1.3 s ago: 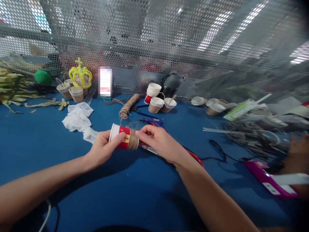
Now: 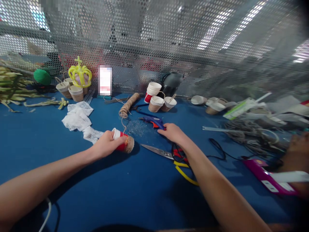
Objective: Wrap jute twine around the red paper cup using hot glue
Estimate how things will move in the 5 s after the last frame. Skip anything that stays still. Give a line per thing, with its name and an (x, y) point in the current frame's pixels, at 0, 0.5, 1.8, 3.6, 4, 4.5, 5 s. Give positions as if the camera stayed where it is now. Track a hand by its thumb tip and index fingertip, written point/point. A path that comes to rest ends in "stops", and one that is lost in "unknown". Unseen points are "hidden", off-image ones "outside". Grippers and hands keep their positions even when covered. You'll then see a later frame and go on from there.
blue hot glue gun: (156, 122) (165, 125) (155, 145) (153, 149) (153, 149) (154, 147) (155, 145)
right hand: (159, 129)/(163, 130) (157, 132)/(158, 135) (149, 155)/(157, 163) (153, 153)/(150, 160) (153, 152)/(148, 159) (154, 152)/(150, 158) (159, 152)/(148, 153)

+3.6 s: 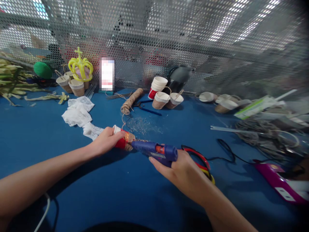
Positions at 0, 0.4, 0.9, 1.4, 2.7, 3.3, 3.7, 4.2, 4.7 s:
blue hot glue gun: (156, 151) (157, 151) (158, 149) (159, 146) (159, 146) (159, 148) (158, 151) (157, 151) (172, 119)
right hand: (155, 153)/(152, 160) (156, 152)/(150, 159) (156, 152)/(152, 158) (162, 152)/(151, 152) (159, 151)/(151, 154) (155, 154)/(153, 157) (154, 156)/(154, 161) (154, 157)/(157, 163) (166, 123)/(167, 130)

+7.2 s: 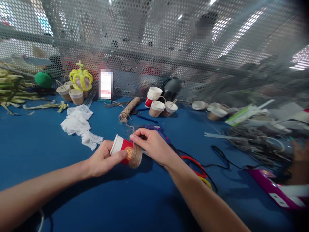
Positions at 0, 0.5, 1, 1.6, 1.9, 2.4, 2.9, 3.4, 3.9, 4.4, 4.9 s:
red paper cup partly wrapped in twine: (127, 151) (126, 153) (125, 144) (124, 149) (124, 149) (124, 149) (124, 148) (124, 148) (125, 149) (126, 145) (124, 151)
jute twine strand: (133, 133) (131, 134) (125, 132) stops
left hand: (127, 152)/(124, 162) (127, 152)/(122, 161) (126, 144)/(129, 150) (131, 144)/(131, 146) (130, 148)/(128, 148) (128, 146)/(128, 146) (128, 149)/(128, 147) (128, 143)/(130, 145) (129, 147)/(132, 145) (127, 156)/(133, 145) (130, 147)/(127, 152)
right hand: (130, 136)/(133, 142) (130, 136)/(131, 142) (138, 137)/(139, 143) (135, 154)/(139, 160) (132, 156)/(136, 162) (132, 156)/(137, 160) (132, 155)/(137, 159) (130, 154)/(135, 146) (132, 154)/(136, 145) (147, 142)/(147, 139) (156, 135)/(159, 138)

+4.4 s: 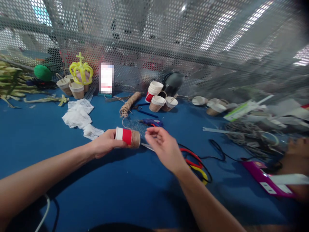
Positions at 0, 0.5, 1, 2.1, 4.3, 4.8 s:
red paper cup partly wrapped in twine: (127, 137) (125, 144) stops
blue hot glue gun: (154, 123) (156, 125) (156, 123) (161, 141) (158, 148) (159, 146)
left hand: (129, 147)/(134, 137) (131, 139)/(128, 145) (133, 140)/(127, 146) (128, 138)/(123, 144) (130, 138)/(130, 143) (131, 138)/(128, 146)
right hand: (147, 135)/(147, 132) (156, 129)/(159, 132) (155, 130)/(155, 129) (154, 149)/(165, 162) (157, 153)/(156, 158) (156, 151)/(154, 157)

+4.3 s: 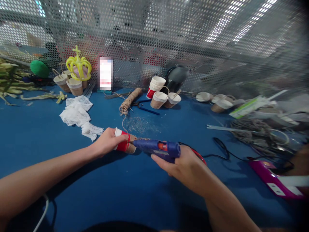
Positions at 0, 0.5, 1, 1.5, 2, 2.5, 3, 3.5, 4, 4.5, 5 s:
blue hot glue gun: (159, 148) (160, 146) (161, 147) (160, 148) (161, 149) (162, 149) (160, 151) (160, 152) (158, 154) (158, 155) (167, 146)
left hand: (130, 137)/(130, 141) (130, 136)/(128, 145) (130, 136)/(128, 145) (129, 136)/(128, 144) (130, 137)/(132, 144) (129, 137)/(131, 143) (130, 136)/(132, 142) (130, 136)/(132, 142) (129, 135)/(126, 143) (130, 133)/(128, 142) (127, 131)/(126, 137)
right hand: (158, 153)/(156, 158) (157, 150)/(155, 156) (158, 153)/(155, 157) (158, 153)/(156, 159) (157, 153)/(161, 163) (156, 154)/(161, 162) (156, 155)/(162, 164) (156, 157)/(163, 165) (153, 162)/(156, 165) (153, 162)/(156, 165) (157, 152)/(160, 155)

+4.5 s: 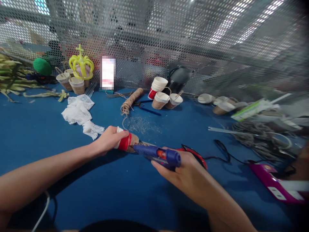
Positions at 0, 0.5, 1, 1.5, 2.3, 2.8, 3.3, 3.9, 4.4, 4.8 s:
red paper cup partly wrapped in twine: (127, 140) (125, 138) (129, 136) (131, 140) (132, 146) (130, 149) (128, 144) (124, 144) (127, 147) (128, 147)
blue hot glue gun: (159, 155) (168, 146) (167, 118) (157, 117) (163, 124) stops
jute twine strand: (123, 124) (123, 124) (123, 124) (123, 124) (131, 127) (127, 128) (133, 128) (137, 135) (137, 134) (136, 131)
left hand: (131, 133)/(128, 141) (128, 130)/(127, 137) (128, 142)/(131, 143) (128, 148)/(128, 149) (128, 155)/(126, 154) (129, 151)/(127, 150) (126, 148)/(125, 148) (128, 140)/(126, 141) (129, 144)/(127, 144) (128, 145)/(126, 144)
right hand: (153, 162)/(156, 165) (158, 152)/(161, 155) (157, 119)/(161, 127) (153, 115)/(159, 122) (140, 119)/(134, 132) (139, 133)/(134, 133) (132, 134)/(136, 136) (137, 130)/(139, 130) (137, 127)/(139, 131) (135, 128)/(138, 133)

